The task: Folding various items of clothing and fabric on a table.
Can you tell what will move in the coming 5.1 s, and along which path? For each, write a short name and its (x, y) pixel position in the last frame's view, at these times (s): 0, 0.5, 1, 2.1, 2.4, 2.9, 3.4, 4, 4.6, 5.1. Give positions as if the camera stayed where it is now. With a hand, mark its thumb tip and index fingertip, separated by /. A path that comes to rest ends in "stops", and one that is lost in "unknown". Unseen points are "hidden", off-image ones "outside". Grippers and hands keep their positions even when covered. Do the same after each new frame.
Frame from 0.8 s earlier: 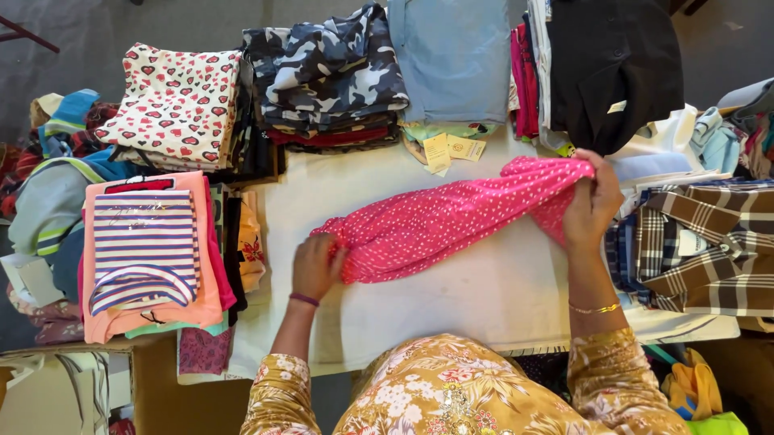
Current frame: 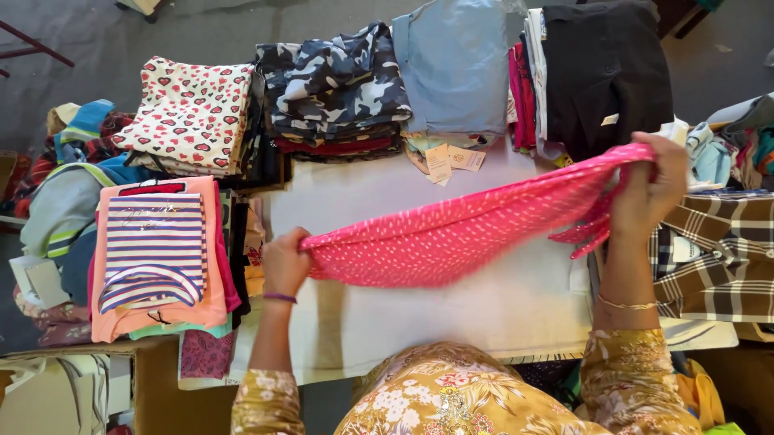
pink polka-dot pants: (472, 230) (404, 191) (431, 229) (433, 225) (433, 227) (381, 243) (381, 246) (377, 244) (428, 242) (434, 228)
left hand: (305, 240)/(306, 238) (266, 251)/(266, 237) (347, 295)/(339, 278) (409, 280)/(418, 263) (407, 278)/(408, 262) (297, 265)/(320, 250) (309, 252)/(292, 230) (290, 268)/(267, 262) (342, 258)/(327, 255) (326, 244)/(317, 223)
right hand: (650, 146)/(648, 137) (553, 187)/(548, 174) (535, 237)/(536, 226) (556, 193)/(575, 172) (564, 184)/(587, 169) (446, 269)/(421, 249) (469, 280)/(458, 266) (453, 240)/(459, 222) (522, 224)/(514, 221) (542, 221)/(537, 185)

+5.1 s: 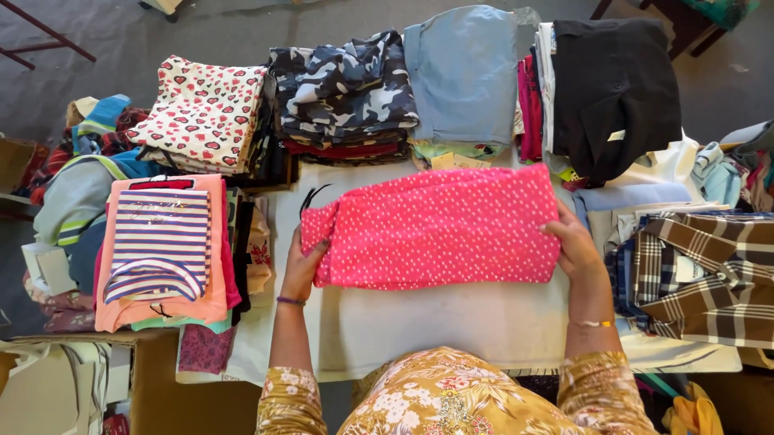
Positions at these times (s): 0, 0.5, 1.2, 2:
pink polka-dot pants: (433, 231) (433, 256) (392, 260) (383, 263)
left hand: (326, 241)/(317, 220) (363, 267)/(356, 252) (326, 262)/(351, 257) (397, 228)/(392, 209)
right hand: (541, 229)/(537, 192) (517, 268)/(517, 248) (386, 302)/(370, 271) (417, 335)/(391, 296)

